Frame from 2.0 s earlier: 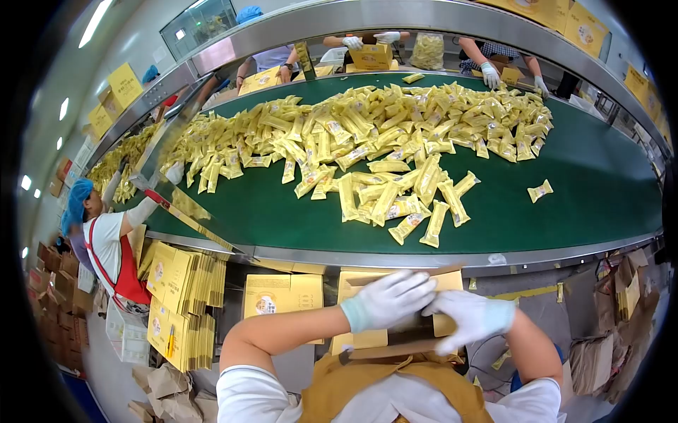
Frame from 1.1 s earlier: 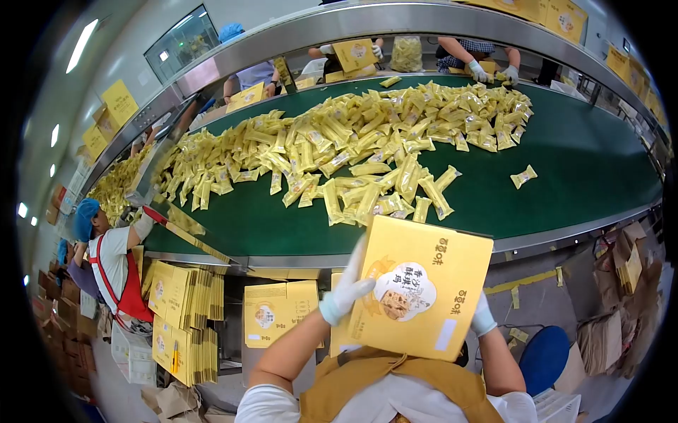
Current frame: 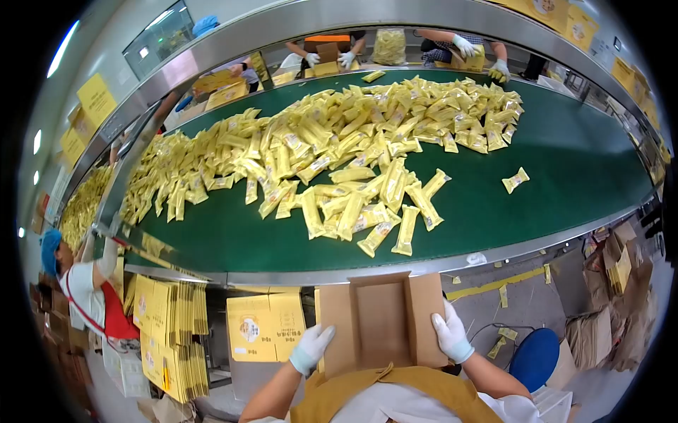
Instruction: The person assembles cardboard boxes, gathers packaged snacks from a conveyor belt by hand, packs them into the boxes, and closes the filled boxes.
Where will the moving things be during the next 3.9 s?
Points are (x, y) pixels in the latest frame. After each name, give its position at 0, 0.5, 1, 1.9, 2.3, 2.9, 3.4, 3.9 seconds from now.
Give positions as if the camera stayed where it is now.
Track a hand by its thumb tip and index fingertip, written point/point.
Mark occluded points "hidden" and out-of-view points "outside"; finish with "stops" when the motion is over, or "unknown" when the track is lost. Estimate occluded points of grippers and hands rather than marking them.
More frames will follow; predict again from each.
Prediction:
bunch of yellow snack packets: (371, 224) (371, 224) (367, 213) (358, 233) (357, 236) (354, 229) (356, 242) (366, 219)
bunch of yellow snack packets: hidden hidden hidden (395, 230) (397, 236) (422, 231) (419, 221) (418, 227)
left hand: (333, 327)/(337, 328) (341, 251)/(332, 224) (370, 229)/(361, 200) (346, 234)/(364, 203) (352, 241)/(352, 225) (352, 237)/(351, 215) (360, 259)/(348, 218) (367, 243)/(359, 209)
right hand: (430, 316)/(437, 293) (487, 199)/(494, 189) (465, 181)/(472, 182) (404, 233)/(403, 220) (410, 226)/(400, 224) (427, 238)/(427, 224) (423, 244)/(426, 210) (424, 249)/(421, 216)

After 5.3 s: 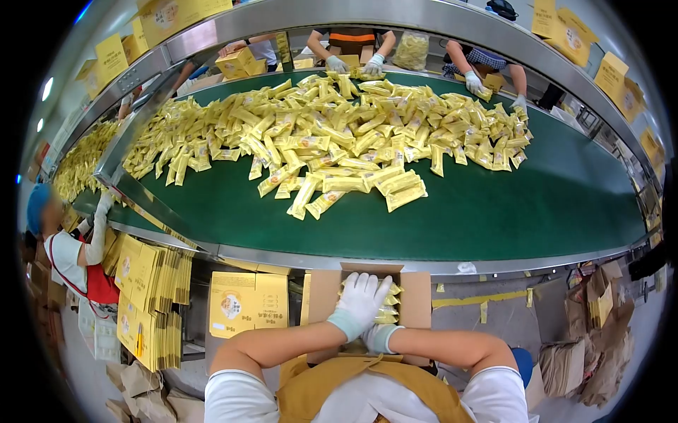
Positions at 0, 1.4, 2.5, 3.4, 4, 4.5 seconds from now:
bunch of yellow snack packets: (320, 194) (331, 216) (320, 202) (333, 229) (356, 211) (339, 224)
bunch of yellow snack packets: (402, 188) (406, 217) (409, 209) (403, 213) (407, 225) (414, 226)
left hand: (374, 301)/(387, 275) (348, 240)/(349, 214) (323, 213)/(308, 206) (335, 253)/(321, 210) (339, 226)/(356, 198) (346, 249)/(324, 205)
right hand: (362, 346)/(354, 332) (396, 234)/(416, 207) (419, 228)/(425, 215) (395, 235)/(414, 212) (405, 248)/(413, 219) (409, 246)/(429, 203)

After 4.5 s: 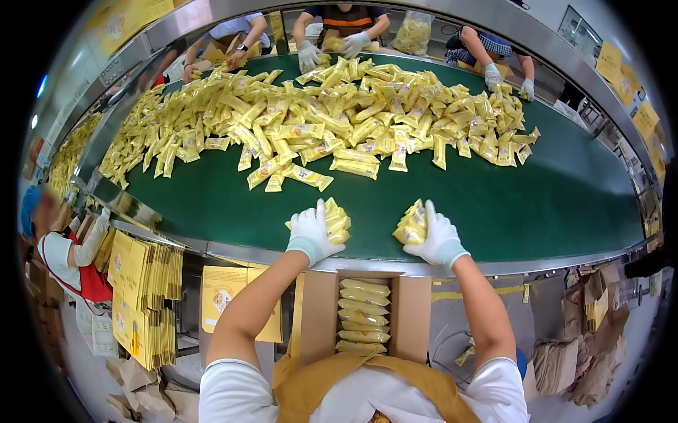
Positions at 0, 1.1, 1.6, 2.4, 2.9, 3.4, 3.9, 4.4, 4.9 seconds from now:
bunch of yellow snack packets: (333, 222) (377, 298) (367, 294) stops
bunch of yellow snack packets: (414, 225) (356, 343) (365, 331) stops
bunch of yellow snack packets: hidden hidden hidden (328, 193) (314, 203) (316, 195) (350, 236) (342, 234) (335, 228)
bunch of yellow snack packets: hidden hidden hidden (402, 185) (448, 207) (400, 200) (364, 209) (393, 225) (406, 218)
left hand: (340, 248)/(317, 201) (368, 304)/(382, 276) (307, 199)/(317, 184) (360, 216)/(346, 194) (313, 207)/(301, 191) (319, 210)/(305, 197) (353, 239)/(363, 233) (343, 259)/(344, 218) (338, 249)/(323, 205)
right hand: (409, 247)/(431, 201) (362, 343)/(361, 331) (409, 197)/(398, 196) (389, 202)/(395, 190) (438, 223)/(446, 194) (407, 216)/(410, 202) (370, 224)/(376, 213) (392, 247)/(402, 207) (402, 244)/(417, 196)

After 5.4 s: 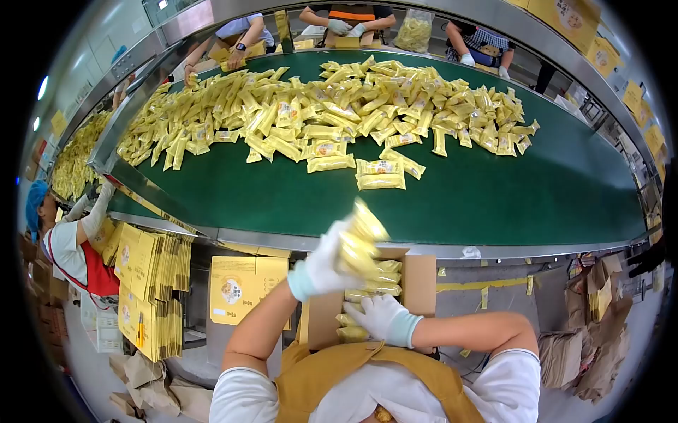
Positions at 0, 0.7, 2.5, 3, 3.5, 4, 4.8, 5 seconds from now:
yellow cardboard box: (371, 299) (371, 299) (298, 4) hidden hidden hidden hidden hidden
bunch of yellow snack packets: (360, 243) (387, 285) outside hidden hidden hidden hidden hidden
bunch of yellow snack packets: (357, 321) (370, 325) outside hidden hidden hidden hidden hidden
yellow snack packet: hidden hidden hidden hidden (432, 133) (432, 133) (411, 148) (403, 157)
left hand: (366, 264)/(360, 213) (383, 305)/(395, 267) (243, 72)/(234, 51) unknown
right hand: (368, 332)/(348, 304) (388, 340)/(381, 329) outside unknown

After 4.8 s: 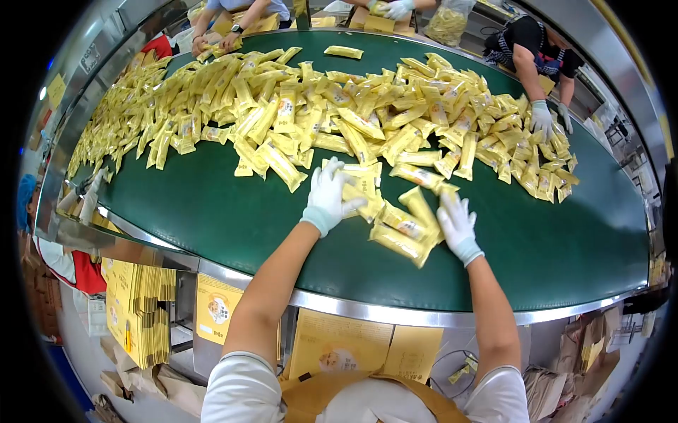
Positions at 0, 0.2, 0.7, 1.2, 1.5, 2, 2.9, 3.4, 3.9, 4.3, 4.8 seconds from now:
yellow cardboard box: (364, 349) (364, 349) (364, 349) (364, 349) (368, 346) (367, 344) (423, 387) (371, 378) (389, 378) (409, 346) (389, 357)
yellow snack packet: (448, 195) (442, 225) (481, 370) outside hidden hidden hidden hidden hidden hidden hidden
left hand: (361, 200)/(351, 179) (355, 232)/(349, 205) (352, 294)/(352, 267) (337, 284)/(339, 267) (311, 336)/(298, 322) (310, 341)/(299, 324) outside (369, 412)/(371, 402) outside/(409, 410) (363, 420)/(377, 355) (352, 351)/(350, 340)
right hand: (436, 214)/(443, 196) (408, 253)/(425, 222) (465, 362)/(476, 348) outside (463, 387)/(471, 378) (435, 360)/(451, 344) (472, 397)/(483, 381) outside/(406, 416) (409, 404)/(452, 367) (473, 370)/(475, 350) (409, 402)/(449, 375)

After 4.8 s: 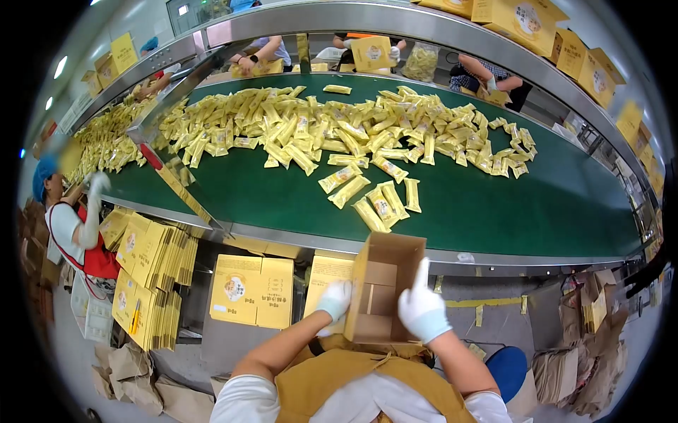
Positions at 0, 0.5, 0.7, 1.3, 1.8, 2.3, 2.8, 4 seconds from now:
yellow cardboard box: (386, 290) (377, 294) (368, 293) (357, 291) stops
bunch of yellow snack packets: (344, 185) (344, 185) (344, 185) (344, 185) (341, 207) (333, 219) (341, 215) (329, 218)
bunch of yellow snack packets: (397, 199) (397, 199) (397, 199) (397, 199) (397, 199) (414, 220) (392, 212) (390, 216)
left hand: (354, 288)/(352, 285) (340, 278)/(338, 279) (329, 280)/(323, 264) (357, 139)/(344, 128) (358, 177)/(353, 165) (327, 216)/(326, 197) (339, 228)/(332, 210) (327, 236)/(326, 199)
right hand: (407, 297)/(431, 261) (418, 296)/(436, 270) (410, 296)/(420, 277) (398, 147)/(406, 146) (387, 182)/(394, 172) (420, 231)/(435, 218) (396, 226)/(406, 217) (388, 234)/(401, 208)

